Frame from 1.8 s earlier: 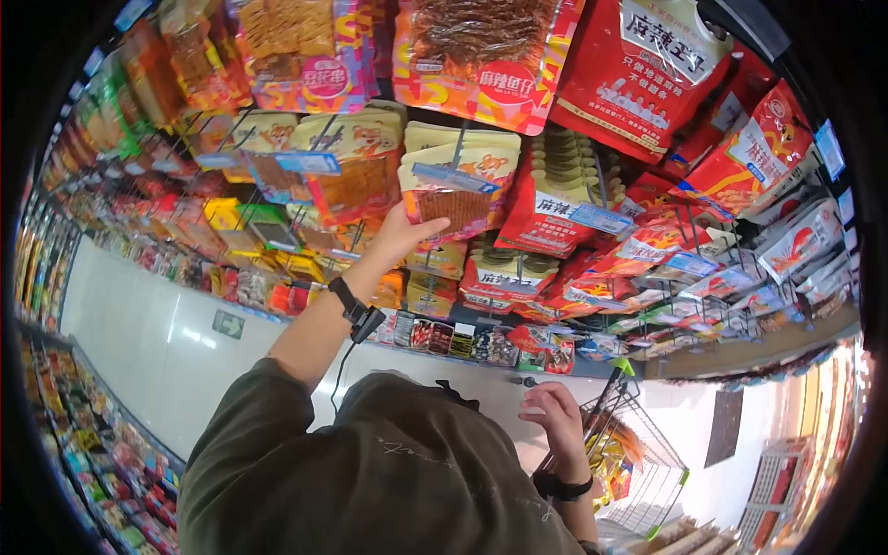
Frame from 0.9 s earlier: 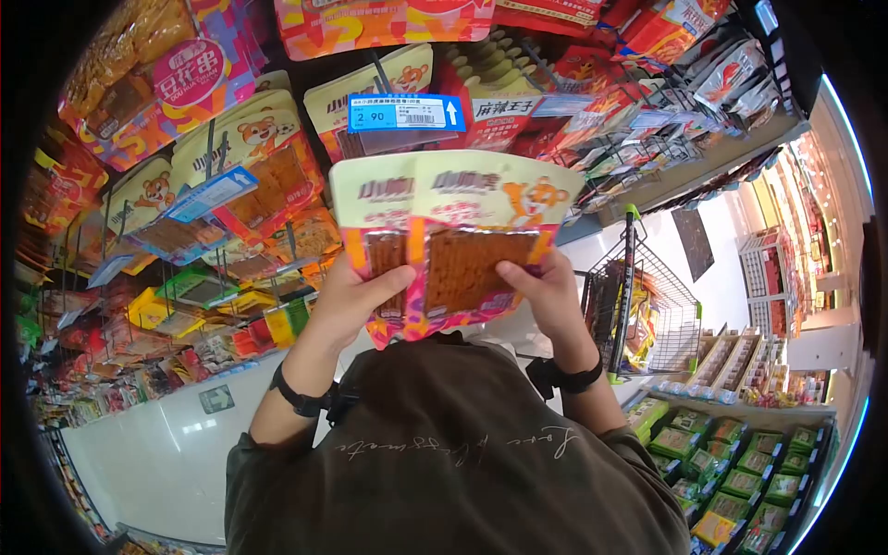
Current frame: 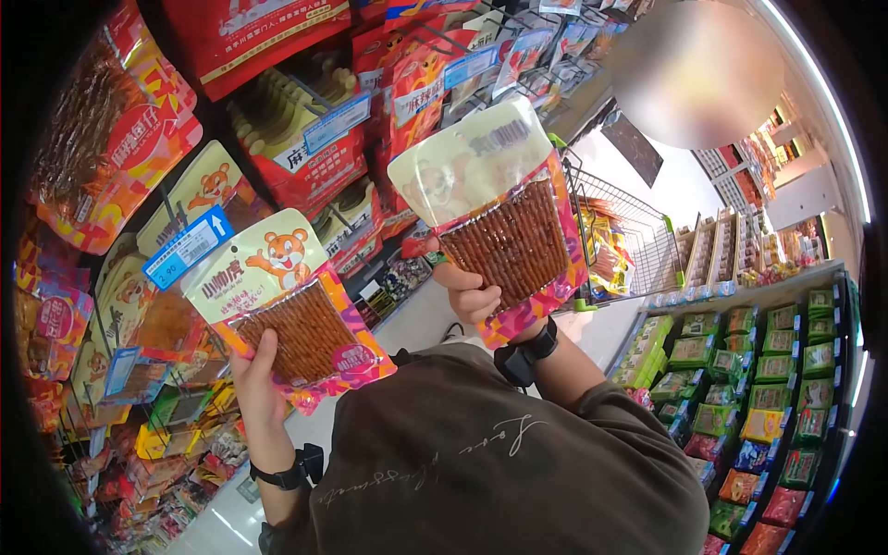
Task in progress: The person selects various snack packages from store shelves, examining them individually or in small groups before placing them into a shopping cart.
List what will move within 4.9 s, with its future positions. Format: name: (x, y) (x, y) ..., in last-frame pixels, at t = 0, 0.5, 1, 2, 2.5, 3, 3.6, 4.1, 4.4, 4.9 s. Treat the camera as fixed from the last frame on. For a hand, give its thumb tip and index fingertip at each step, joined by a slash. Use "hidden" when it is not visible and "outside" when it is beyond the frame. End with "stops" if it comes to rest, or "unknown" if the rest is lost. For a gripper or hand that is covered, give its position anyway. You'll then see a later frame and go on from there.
cream and pink tiger snack pack: (494, 222) (501, 226) (374, 284) (397, 268) (462, 258) (691, 237) (645, 260) (645, 260) hidden hidden
cream and pink tiger snack pack: (287, 312) (288, 315) (284, 321) (412, 272) (462, 251) (694, 236) (672, 251) hidden hidden hidden
wire shopping cart with green corners: (617, 239) (617, 239) (617, 239) (617, 239) (617, 239) (617, 239) (617, 239) (677, 230) (654, 228) (635, 248)
left hand: (266, 331)/(255, 309) (271, 336)/(257, 314) (301, 324)/(307, 301) (342, 319)/(367, 284) (448, 278)/(445, 263) (482, 256)/(470, 253) (441, 245)/(429, 243) (329, 184)/(285, 189) (339, 172)/(292, 175) (344, 177)/(316, 168)
right hand: (482, 227)/(424, 241) (481, 241)/(430, 260) (398, 289)/(394, 248) (437, 243)/(432, 226) (521, 290)/(511, 273) (700, 252)/(697, 248) (592, 239)/(593, 222) (575, 255)/(583, 223) (585, 277)/(592, 249) (607, 324)/(614, 317)

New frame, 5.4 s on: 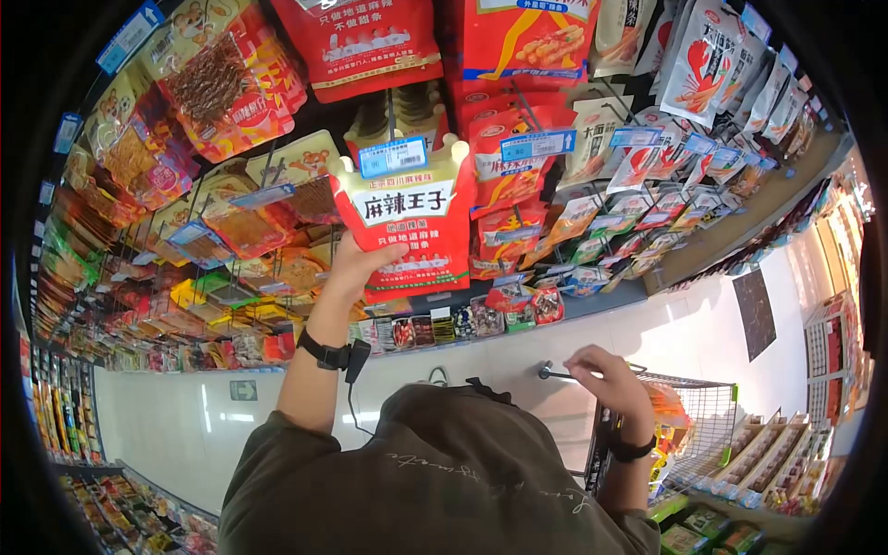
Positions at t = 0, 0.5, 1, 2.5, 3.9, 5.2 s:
red crown-topped snack bag: (408, 222) (401, 180) (407, 175) (407, 195) (442, 298) (742, 411)
pair of red crown-topped snack bags: hidden (398, 166) (403, 161) (397, 185) (388, 259) (589, 320)
red crown-topped snack bag: hidden hidden hidden (399, 190) (406, 274) (569, 306)
left hand: (404, 246)/(397, 221) (398, 198)/(385, 179) (398, 176)/(366, 154) (386, 194)/(386, 176) (372, 302)/(404, 268) (548, 335)/(546, 300)
right hand: (572, 372)/(573, 365) (542, 385)/(536, 370) (534, 402)/(526, 384) (430, 178)/(438, 173) (446, 342)/(468, 313) (725, 417)/(720, 384)

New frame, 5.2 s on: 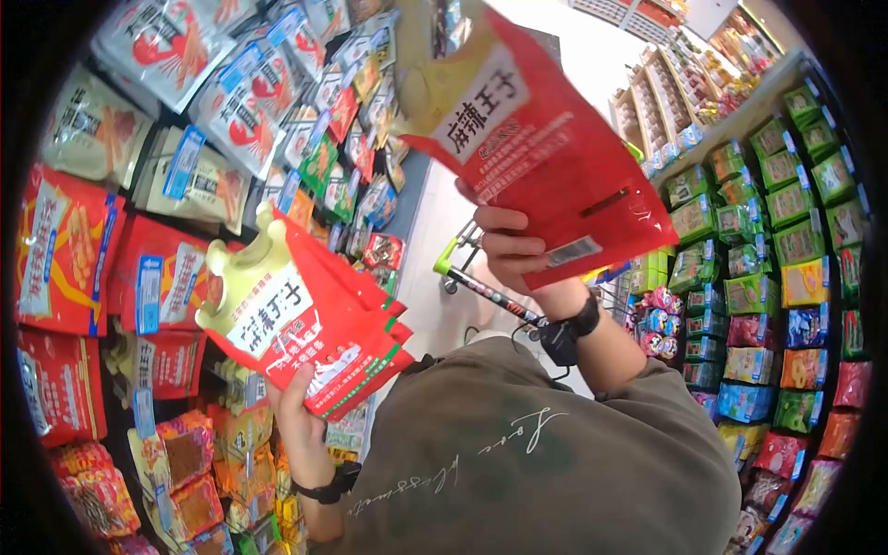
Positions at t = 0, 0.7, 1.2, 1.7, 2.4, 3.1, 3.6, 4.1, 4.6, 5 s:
red crown-topped snack bag: (534, 153) (538, 203) (595, 184) hidden hidden hidden hidden hidden hidden hidden
pair of red crown-topped snack bags: (322, 302) (360, 283) (363, 283) (340, 286) (278, 307) (288, 311) (287, 313) (225, 359) (234, 372) (265, 330)
red crown-topped snack bag: (296, 322) (326, 298) (330, 298) (346, 287) (335, 283) (343, 276) (357, 249) (493, 151) (454, 168) (458, 174)
left hand: (306, 365)/(285, 339) (323, 338)/(309, 312) (325, 342)/(308, 314) (355, 325)/(333, 288) (291, 336)/(320, 309) (297, 315)/(307, 298) (284, 323)/(298, 304) (270, 365)/(283, 342) (261, 354)/(256, 341) (258, 357)/(274, 322)
right hand: (517, 189)/(458, 183) (553, 211)/(538, 192) (610, 183)/(619, 182) (396, 335)/(405, 257) (379, 317)/(379, 269) (381, 272)/(378, 253) (399, 245)/(393, 236) (470, 197)/(428, 185) (429, 228)/(380, 218) (421, 228)/(381, 218)

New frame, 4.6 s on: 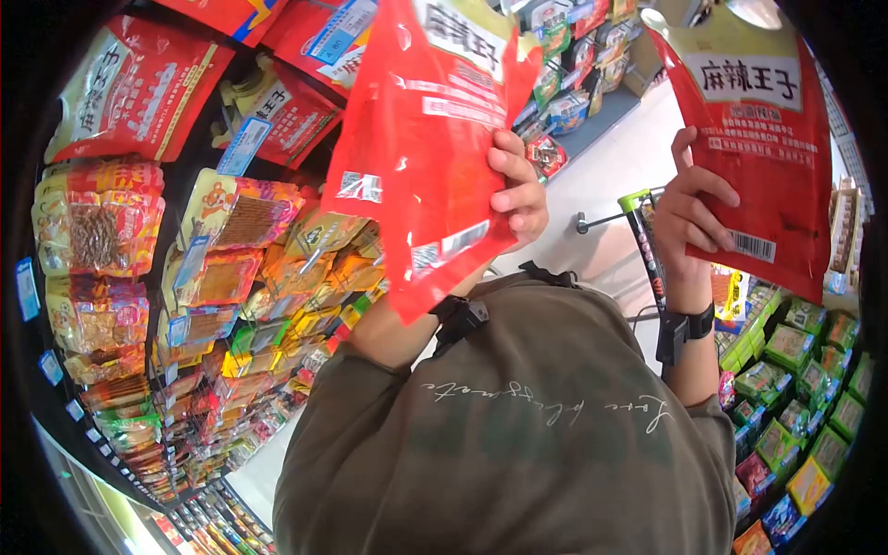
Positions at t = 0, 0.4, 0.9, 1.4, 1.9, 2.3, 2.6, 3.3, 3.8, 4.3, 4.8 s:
pair of red crown-topped snack bags: (430, 146) (473, 134) (439, 131) (531, 188) (696, 210) (826, 298) (812, 253) (741, 208) (797, 182) hidden hidden
red crown-topped snack bag: (756, 146) (765, 155) (514, 137) (536, 167) (699, 200) (833, 296) (819, 254) (746, 207) (797, 180) hidden hidden
wire shopping cart with green corners: (687, 271) (687, 271) (687, 271) (687, 271) (687, 271) (774, 302) (774, 276) (770, 244) (764, 221) (740, 117) (740, 117)
left hand: (474, 149)/(496, 129) (442, 155)/(482, 134) (442, 175)/(461, 159) (501, 201)/(501, 169) (638, 210)/(632, 178) (650, 246)/(653, 229) (651, 252)/(648, 236) (636, 276)/(629, 259) (658, 253)/(657, 226) (615, 136)/(619, 126) outside
right hand: (716, 169)/(691, 126) (721, 165)/(704, 128) (546, 178)/(570, 142) (537, 215)/(607, 175) (688, 274)/(704, 231) (821, 316)/(823, 301) (816, 262)/(812, 255) (747, 231)/(742, 237) (782, 213)/(775, 203) (656, 56)/(638, 39) (538, 9)/outside

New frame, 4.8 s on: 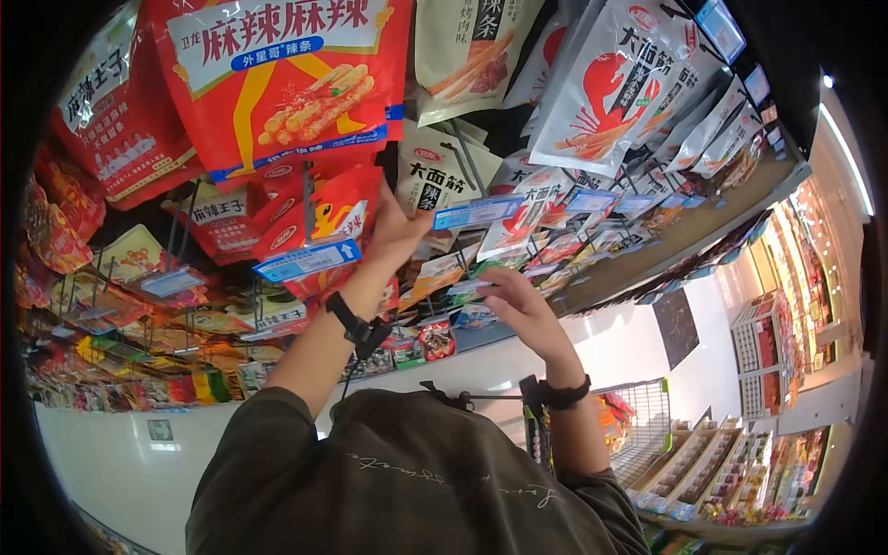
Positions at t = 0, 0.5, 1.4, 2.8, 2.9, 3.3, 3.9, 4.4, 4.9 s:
red yellow-alien snack bags: (322, 229) (322, 229) (322, 229) (331, 259) (326, 273) (353, 365) (474, 368) (553, 376) (628, 394)
left hand: (438, 213)/(381, 171) (448, 208)/(407, 163) (400, 333)/(404, 317) (314, 273)/(291, 235) (305, 282)/(299, 251) (326, 386)/(322, 342) (452, 369)/(453, 342) (532, 379)/(525, 351) (612, 394)/(607, 380)
right hand: (489, 303)/(485, 276) (460, 218)/(469, 196) (463, 240)/(481, 215) (353, 253)/(357, 241) (353, 262)/(357, 248) (378, 420)/(392, 339) (495, 404)/(509, 367) (555, 415)/(581, 377) (609, 414)/(586, 403)

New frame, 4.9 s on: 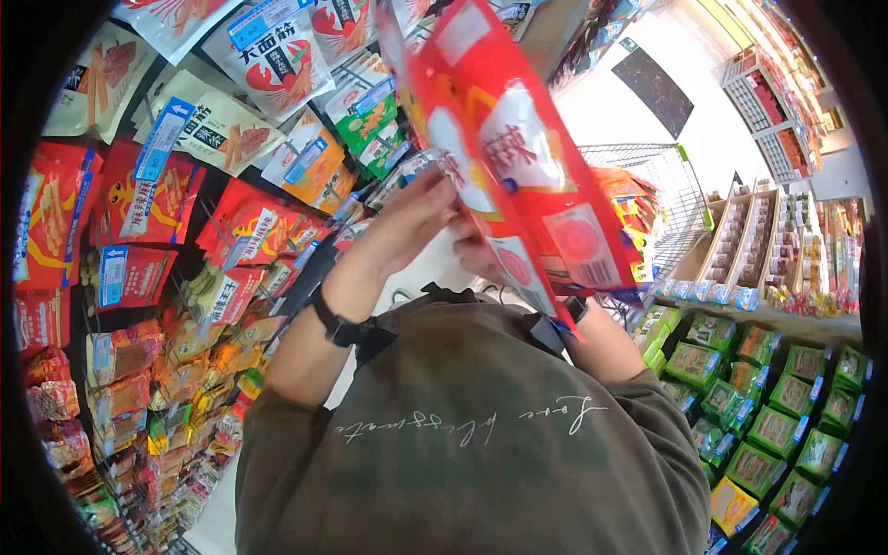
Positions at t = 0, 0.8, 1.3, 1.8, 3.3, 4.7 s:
red yellow-alien snack bags: (511, 166) (496, 165) (493, 139) (423, 111) (619, 196) (718, 226)
left hand: (450, 179)/(470, 162) (445, 165)/(426, 140) (430, 191)/(429, 162) (376, 169)/(360, 140) (544, 210)/(536, 197) (483, 215)/(480, 213)
right hand: (514, 207)/(470, 206) (527, 189)/(538, 160) (536, 211)/(566, 150) (681, 181)/(670, 148) (616, 224)/(603, 196) (766, 275)/(757, 262)

